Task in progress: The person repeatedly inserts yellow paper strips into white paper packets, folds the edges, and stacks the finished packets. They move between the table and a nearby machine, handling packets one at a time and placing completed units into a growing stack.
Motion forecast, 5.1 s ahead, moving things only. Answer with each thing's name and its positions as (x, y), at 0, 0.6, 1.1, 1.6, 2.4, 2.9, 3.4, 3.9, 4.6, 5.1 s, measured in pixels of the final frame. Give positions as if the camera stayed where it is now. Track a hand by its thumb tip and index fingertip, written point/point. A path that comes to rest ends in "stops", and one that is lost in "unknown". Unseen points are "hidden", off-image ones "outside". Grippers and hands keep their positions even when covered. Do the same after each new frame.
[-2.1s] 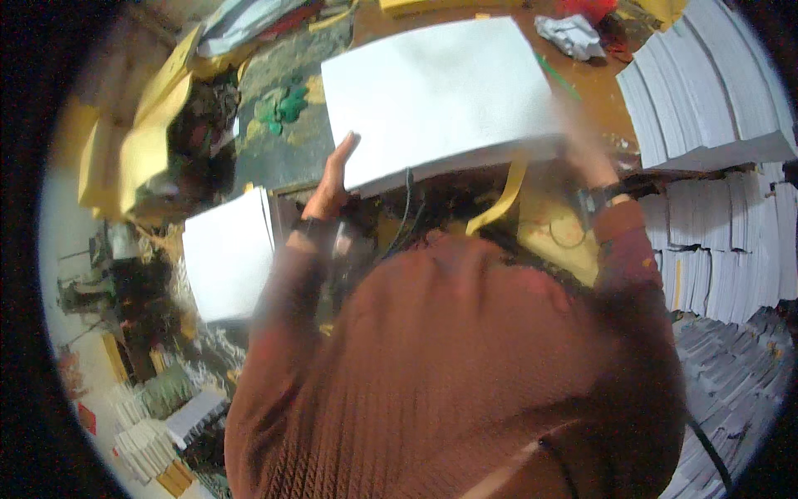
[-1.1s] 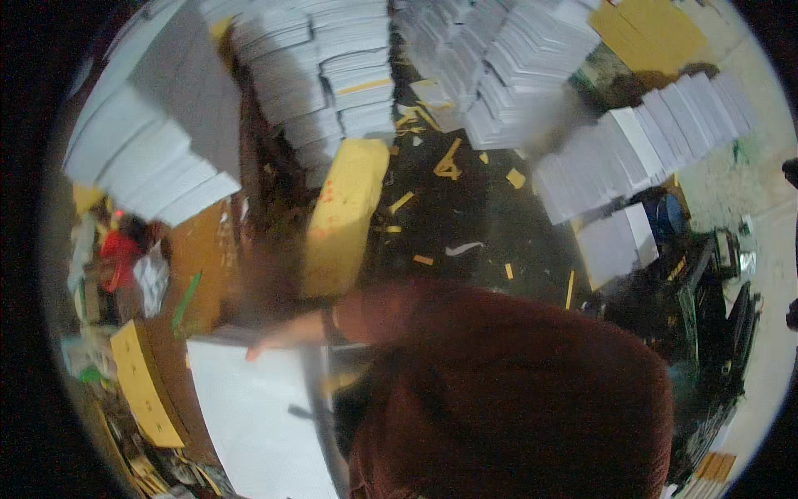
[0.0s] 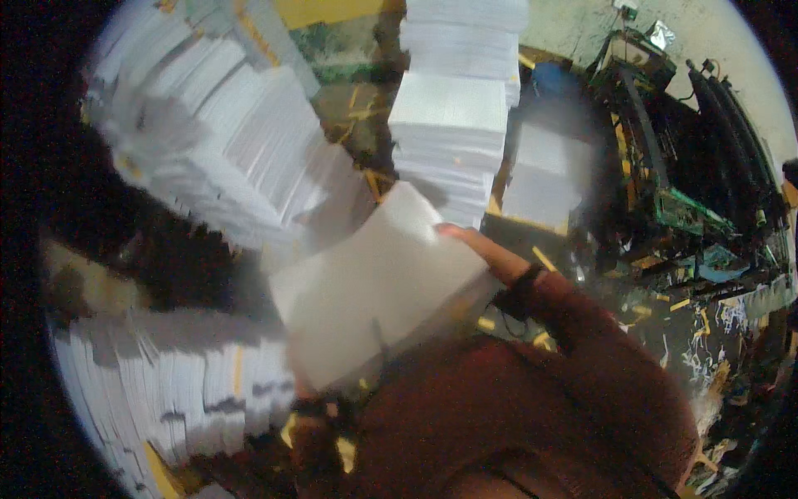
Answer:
white paper stack with yellow strip: (380, 289) (451, 83) (454, 97) (458, 111) hidden hidden hidden hidden (548, 108) (548, 108)
green plastic knife: outside outside outside outside outside outside outside outside (552, 450) (608, 345)
left hand: (296, 323)/(319, 315) (381, 71)/(391, 78) (399, 79)/(406, 90) (364, 100)/(368, 104) (495, 449)/(497, 448) (510, 466)/(511, 464) (522, 468)/(524, 458) outside/(495, 498) (536, 360)/(529, 357) (547, 281)/(539, 281)
right hand: (440, 232)/(428, 235) (525, 73)/(519, 83) (522, 100)/(509, 106) (526, 96)/(521, 103) (374, 332)/(387, 323) outside outside outside (535, 467)/(525, 464) (596, 364)/(587, 369)

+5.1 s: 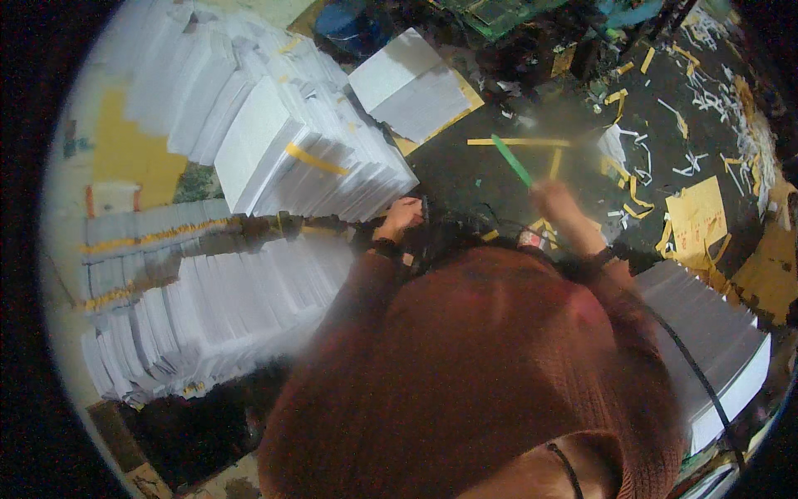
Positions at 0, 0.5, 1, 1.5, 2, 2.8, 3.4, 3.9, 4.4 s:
green plastic knife: (514, 162) (464, 112) (456, 71) (467, 69) (452, 60) (452, 60) hidden hidden hidden
left hand: (422, 199)/(420, 207) (382, 90)/(381, 95) (420, 37)/(418, 35) unknown
right hand: (531, 186)/(532, 199) (483, 137)/(485, 142) (463, 87)/(464, 95) (475, 81)/(474, 80) (461, 69)/(462, 70) (458, 67)/(461, 67) (461, 67)/(464, 67) (462, 66)/(465, 65) (472, 79)/(474, 76)

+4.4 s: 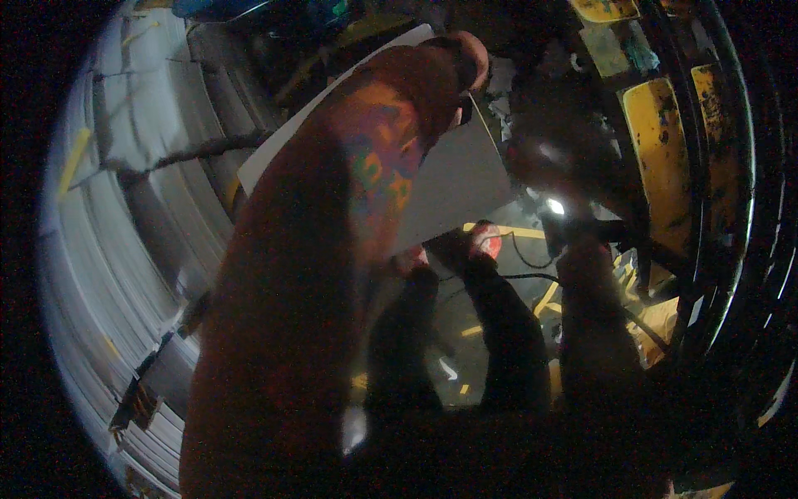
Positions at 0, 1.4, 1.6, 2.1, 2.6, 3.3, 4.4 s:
thick white paper stack: hidden (404, 167) (399, 180) (379, 167) (384, 167) (404, 223) (533, 389)
right hand: (515, 163)/(519, 153) (488, 219)/(489, 207) (449, 227)/(448, 210) (390, 275)/(389, 264) (545, 166)/(549, 147) (516, 199)/(518, 187) (551, 387)/(543, 381)

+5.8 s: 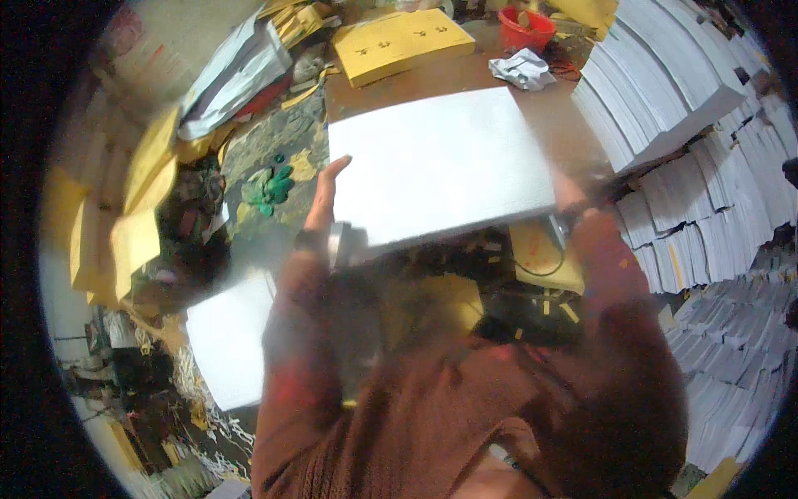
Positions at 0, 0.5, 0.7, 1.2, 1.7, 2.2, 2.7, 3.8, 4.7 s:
green plastic knife: hidden hidden hidden (482, 172) (445, 139) (442, 150) (438, 147) (583, 121) (605, 195)
crumpled white paper: (522, 70) (522, 70) (518, 74) (566, 295) (377, 318) (424, 301) (389, 267) (574, 229) (606, 204)
left hand: (342, 157)/(352, 157) (306, 234)/(309, 230) (325, 308)/(327, 300) (523, 265)/(516, 242) (380, 304)/(366, 298) (422, 291)/(409, 287) (383, 258)/(383, 254) (563, 236)/(556, 229) (617, 199)/(606, 197)
right hand: (531, 164)/(523, 168) (525, 90)/(523, 83) (521, 85)/(524, 86) (522, 225)/(509, 234) (484, 154)/(480, 150) (477, 149)/(475, 145) (476, 151)/(469, 144) (597, 156)/(606, 175) (623, 241)/(630, 251)

